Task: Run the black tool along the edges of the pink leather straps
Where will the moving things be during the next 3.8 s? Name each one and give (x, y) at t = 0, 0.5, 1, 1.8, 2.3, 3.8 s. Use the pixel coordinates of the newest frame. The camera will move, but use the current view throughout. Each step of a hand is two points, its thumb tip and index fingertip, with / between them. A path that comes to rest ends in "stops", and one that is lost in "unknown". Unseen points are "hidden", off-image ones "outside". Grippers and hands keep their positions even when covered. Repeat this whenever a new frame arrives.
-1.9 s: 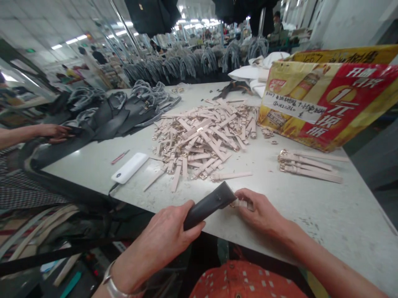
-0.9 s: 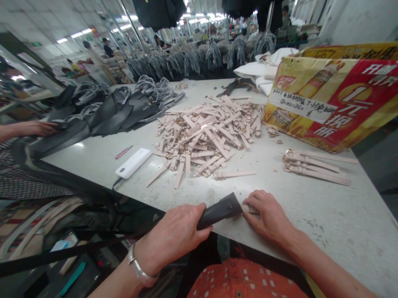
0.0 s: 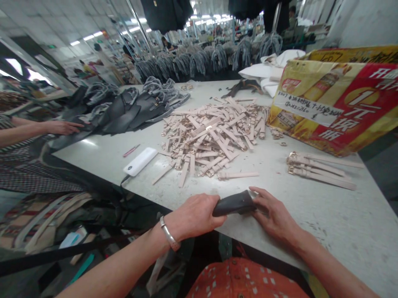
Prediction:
black handheld trimmer tool: (233, 204) (223, 208) (219, 198) (211, 202) (196, 206) (199, 206)
pink leather strap with buckle: (256, 205) (254, 208) (250, 209) (247, 208) (307, 172) (316, 181)
pink leather strap with buckle: (238, 175) (238, 175) (238, 175) (238, 175) (238, 175) (237, 201)
left hand: (224, 216)/(218, 214) (213, 220)/(206, 217) (211, 212)/(206, 211) (206, 217)/(202, 216) (190, 222)/(187, 222) (193, 225)/(188, 226)
right hand: (257, 213)/(248, 207) (255, 213)/(249, 207) (255, 214)/(248, 207) (252, 209)/(248, 203) (308, 173)/(308, 163) (234, 205)/(230, 201)

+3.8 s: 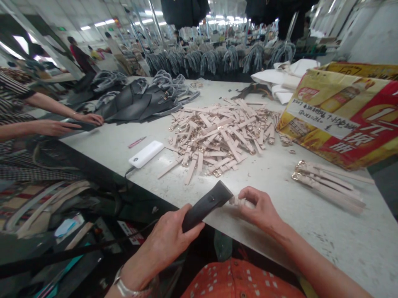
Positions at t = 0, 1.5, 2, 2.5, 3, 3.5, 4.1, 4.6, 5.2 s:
black handheld trimmer tool: (207, 205) (219, 208) (222, 208) (226, 209) (229, 210) stops
pink leather strap with buckle: (245, 204) (246, 217) (249, 216) (252, 215) (257, 219) (261, 222) (265, 222) (264, 220) (262, 218)
left hand: (201, 223)/(195, 224) (207, 227)/(206, 217) unknown
right hand: (242, 207)/(238, 203) (250, 214)/(247, 213) unknown

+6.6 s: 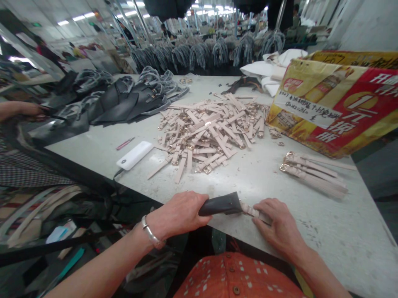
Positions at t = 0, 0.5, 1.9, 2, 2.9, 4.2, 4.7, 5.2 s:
black handheld trimmer tool: (220, 204) (221, 199) (232, 213) (238, 212) (227, 195) (189, 207) (200, 214) (213, 204)
pink leather strap with buckle: (257, 215) (255, 212) (261, 216) (263, 217) (257, 212) (310, 183) stops
pink leather strap with buckle: hidden hidden hidden hidden hidden (216, 166) (238, 203) (241, 204)
left hand: (210, 215)/(206, 212) (211, 212)/(206, 209) (216, 228)/(214, 220) (222, 226)/(219, 217) (218, 209)/(212, 205) (183, 226)/(178, 223) (192, 231)/(187, 226) (202, 220)/(196, 218)
right hand: (257, 218)/(255, 211) (255, 217)/(253, 211) (261, 218)/(256, 200) (261, 219)/(257, 201) (256, 217)/(254, 209) (221, 171)/(220, 172) (237, 205)/(234, 203) (245, 207)/(237, 204)

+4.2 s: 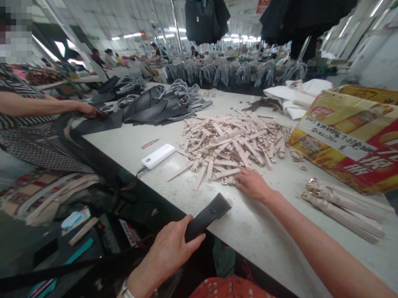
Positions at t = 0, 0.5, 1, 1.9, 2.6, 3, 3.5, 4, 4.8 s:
black handheld trimmer tool: (207, 217) (218, 227) (233, 219) (225, 221) (236, 232) (246, 231) (244, 224) (246, 221) (226, 219)
pink leather strap with buckle: (236, 180) (258, 223) (261, 225) (258, 221) (265, 223) (265, 223) (264, 220) (263, 216) (259, 221)
left hand: (201, 236)/(195, 231) (210, 244)/(204, 237) (222, 233)/(215, 230) (217, 236)/(209, 231) (219, 249)/(219, 239) (228, 245)/(228, 238) (232, 240)/(227, 231) (234, 233)/(228, 227) (219, 235)/(209, 230)
right hand: (241, 185)/(240, 186) (257, 226)/(253, 223) (264, 230)/(257, 224) (262, 226)/(257, 226) (265, 230)/(252, 204) (265, 230)/(253, 202) (267, 227)/(253, 204) (265, 222)/(258, 196) (265, 225)/(256, 205)

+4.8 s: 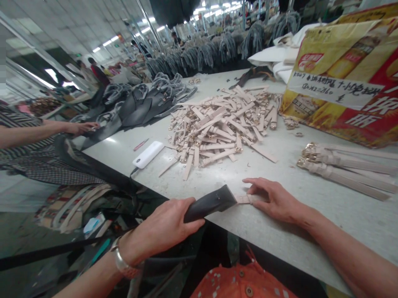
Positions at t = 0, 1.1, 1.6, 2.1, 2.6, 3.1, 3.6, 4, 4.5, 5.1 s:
black handheld trimmer tool: (210, 204) (231, 200) (232, 204) (205, 202) (215, 194) (210, 211) (226, 217) (225, 205) (231, 219) (227, 217)
pink leather strap with buckle: (249, 199) (256, 199) (255, 200) (246, 202) (247, 199) (244, 216) (252, 218) (248, 218) (256, 219) (254, 221)
left hand: (201, 220)/(195, 217) (221, 213)/(214, 209) (219, 221)/(212, 216) (199, 219)/(193, 218) (208, 212)/(203, 211) (201, 232)/(196, 226) (214, 234)/(207, 230) (215, 223)/(208, 220) (220, 239)/(211, 233) (216, 237)/(209, 231)
right hand: (255, 202)/(243, 183) (258, 201)/(243, 180) (257, 201)/(243, 179) (256, 202)/(243, 183) (252, 199)/(247, 194) (254, 209)/(251, 215) (258, 219)/(255, 219) (257, 218)/(260, 221) (259, 217)/(261, 220) (260, 218)/(258, 219)

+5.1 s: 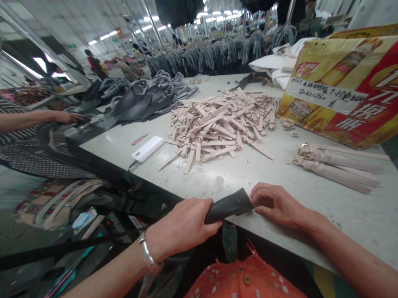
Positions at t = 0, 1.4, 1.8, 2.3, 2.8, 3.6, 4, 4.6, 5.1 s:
black handheld trimmer tool: (228, 206) (219, 195) (211, 202) (204, 201) (205, 203) (216, 201) (229, 192) (209, 210) (223, 207)
pink leather strap with buckle: (255, 207) (249, 197) (282, 172) (311, 146) (331, 154) stops
pink leather strap with buckle: (261, 149) (261, 149) (261, 149) (261, 149) (252, 145) (251, 196) (257, 194) (248, 205) (255, 203)
left hand: (218, 224)/(210, 219) (211, 210)/(207, 208) (202, 218)/(199, 208) (197, 217)/(195, 208) (198, 221)/(195, 214) (205, 215)/(200, 213) (218, 205)/(213, 205) (200, 228)/(196, 221) (210, 221)/(206, 221)
right hand: (259, 209)/(257, 209) (255, 200)/(246, 195) (281, 175)/(279, 168) (295, 146)/(297, 142) (251, 148)/(250, 143) (256, 199)/(248, 197) (252, 197)/(245, 197) (254, 208)/(247, 209) (251, 204)/(249, 208)

